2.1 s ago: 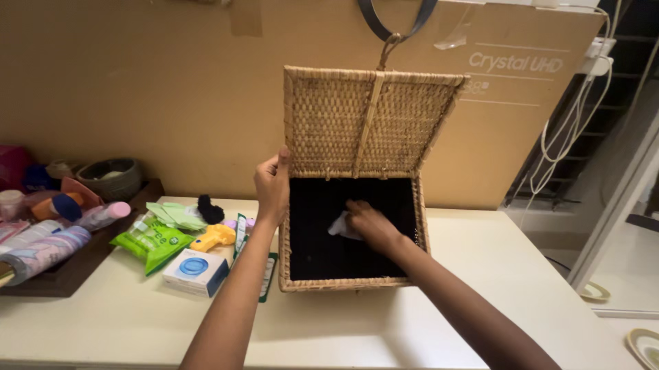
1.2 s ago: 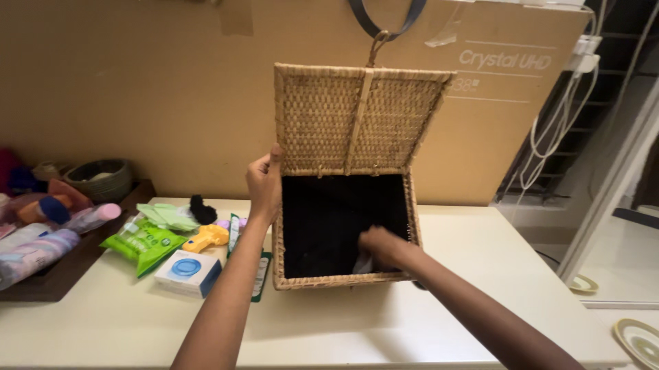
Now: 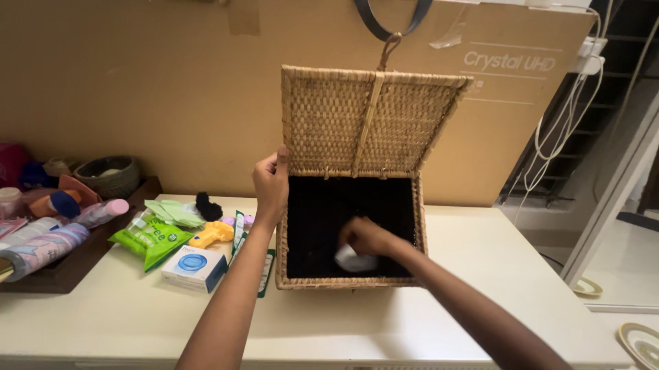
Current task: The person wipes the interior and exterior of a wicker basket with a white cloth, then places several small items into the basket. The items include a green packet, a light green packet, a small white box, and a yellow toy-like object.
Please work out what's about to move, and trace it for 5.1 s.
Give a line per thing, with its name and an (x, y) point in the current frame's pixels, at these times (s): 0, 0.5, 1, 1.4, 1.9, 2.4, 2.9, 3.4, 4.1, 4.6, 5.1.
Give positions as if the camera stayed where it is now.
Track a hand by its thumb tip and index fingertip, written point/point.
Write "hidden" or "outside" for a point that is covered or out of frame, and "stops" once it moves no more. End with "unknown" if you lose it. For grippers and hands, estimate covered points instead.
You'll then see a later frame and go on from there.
white cloth wipe: (354, 260) (299, 220) (298, 197) (358, 204) (381, 190) (349, 211) (353, 213) (367, 254) (335, 262) (308, 270) (298, 200)
right hand: (350, 254)/(343, 248) (311, 216)/(309, 209) (303, 206)/(308, 187) (340, 220)/(332, 213) (362, 218)/(360, 217) (366, 210)/(357, 199) (371, 215)/(366, 211) (379, 250)/(371, 249) (375, 254)/(374, 257) (309, 268)/(304, 265) (302, 219)/(291, 213)

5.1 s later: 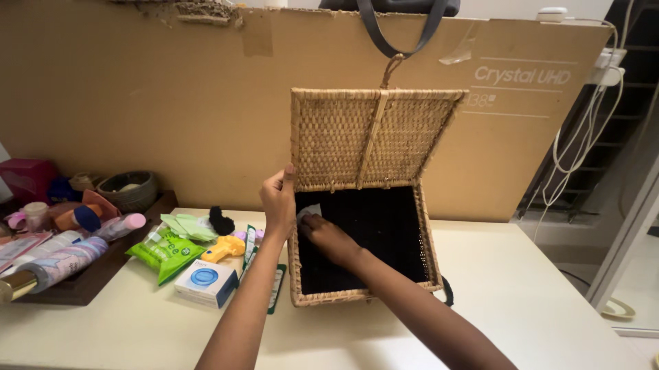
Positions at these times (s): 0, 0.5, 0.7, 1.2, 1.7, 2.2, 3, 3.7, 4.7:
white cloth wipe: (308, 215) (307, 214) (360, 207) (370, 224) (344, 213) (343, 242) (397, 276) (327, 279) (299, 206)
right hand: (311, 234)/(300, 228) (313, 226)/(309, 217) (356, 225)/(355, 224) (382, 224)/(375, 212) (353, 224)/(350, 212) (356, 239)/(350, 234) (389, 260)/(385, 263) (339, 275)/(321, 263) (304, 218)/(300, 211)

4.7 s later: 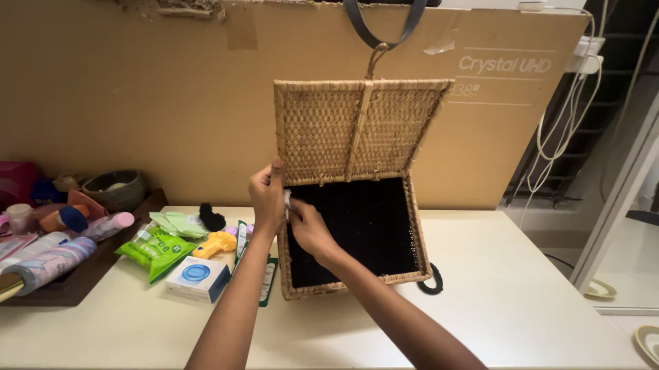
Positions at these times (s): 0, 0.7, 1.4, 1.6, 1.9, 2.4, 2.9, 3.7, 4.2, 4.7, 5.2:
white cloth wipe: (288, 199) (286, 196) (296, 195) (297, 238) (359, 190) (297, 198) (305, 191) (359, 169) (390, 174) (383, 167) (414, 141)
left hand: (278, 160)/(276, 186) (274, 159)/(272, 186) (281, 158)/(280, 186) (280, 157)/(278, 187) (281, 156)/(279, 185) (281, 154)/(288, 180) (278, 153)/(278, 183) (278, 154)/(275, 185) (278, 157)/(275, 186) (277, 158)/(280, 188) (279, 158)/(284, 187)
right hand: (294, 211)/(289, 205) (296, 213)/(291, 211) (295, 202)/(292, 200) (310, 242)/(302, 243) (361, 200)/(361, 194) (313, 204)/(302, 202) (317, 199)/(312, 192) (373, 174)/(374, 161) (409, 170)/(412, 149) (387, 183)/(408, 161) (411, 170)/(412, 151)

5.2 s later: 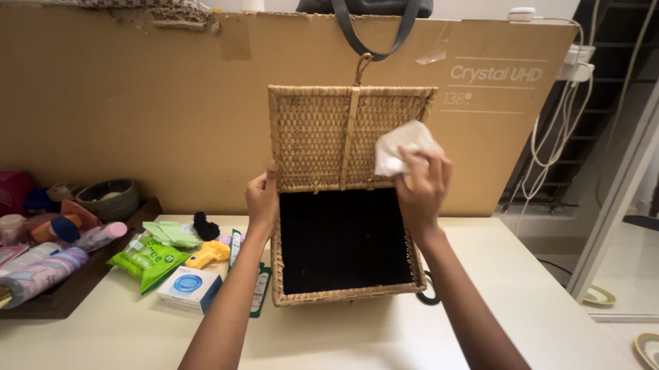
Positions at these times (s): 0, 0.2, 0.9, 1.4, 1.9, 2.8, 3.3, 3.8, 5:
wicker basket with hinged lid: (342, 199) (342, 201) (340, 198) (340, 199) (340, 201) (338, 198) (334, 197) (333, 195) (319, 217)
white cloth wipe: (404, 147) (394, 166) (301, 158) (288, 207) (291, 168) (292, 195) (352, 148) (440, 112) (365, 234)
left hand: (272, 164)/(276, 193) (272, 163)/(275, 194) (268, 166)/(283, 183) (269, 164)/(278, 189) (269, 166)/(282, 175) (268, 164)/(271, 193) (266, 162)/(271, 190) (263, 163)/(273, 190) (337, 259)/(325, 257)
right hand: (401, 176)/(402, 157) (396, 177)/(385, 164) (318, 178)/(299, 153) (308, 211)/(284, 198) (307, 193)/(289, 173) (302, 222)/(284, 200) (361, 176)/(345, 148) (436, 145)/(438, 122) (368, 254)/(361, 233)

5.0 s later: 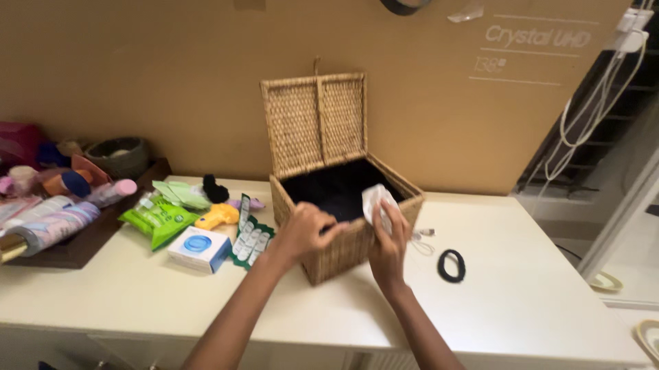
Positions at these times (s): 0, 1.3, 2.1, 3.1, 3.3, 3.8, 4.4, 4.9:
white cloth wipe: (378, 205) (367, 219) (332, 238) (344, 237) (331, 244) (324, 241) (357, 224) (385, 227)
left hand: (348, 228)/(336, 225) (323, 209)/(323, 214) (335, 212)/(324, 215) (334, 214)/(319, 215) (334, 214)/(319, 216) (334, 215)/(318, 218) (315, 220)/(305, 215) (349, 213)/(341, 216)
right hand: (379, 225)/(374, 203) (350, 231)/(347, 229) (337, 240)/(338, 237) (340, 243)/(347, 236) (334, 247)/(334, 240) (344, 240)/(338, 232) (366, 228)/(367, 221) (389, 230)/(391, 228)

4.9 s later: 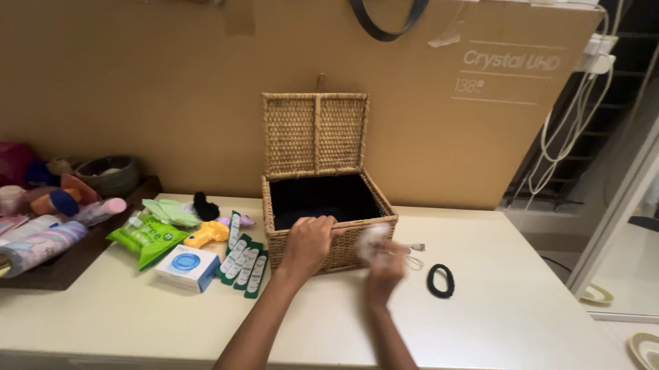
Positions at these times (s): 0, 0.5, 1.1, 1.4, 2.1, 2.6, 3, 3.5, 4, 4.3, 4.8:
white cloth wipe: (374, 243) (395, 239) (350, 251) (339, 241) (325, 258) (384, 252) (381, 249) (333, 261) (330, 265) (339, 263) (340, 261)
right hand: (378, 245)/(380, 243) (386, 249)/(390, 246) (380, 241)/(388, 237) (354, 235)/(360, 234) (351, 251)/(351, 252) (374, 251)/(374, 244) (369, 248)/(365, 249) (346, 262)/(344, 255) (352, 261)/(347, 257) (354, 257)/(350, 251) (362, 251)/(360, 247)

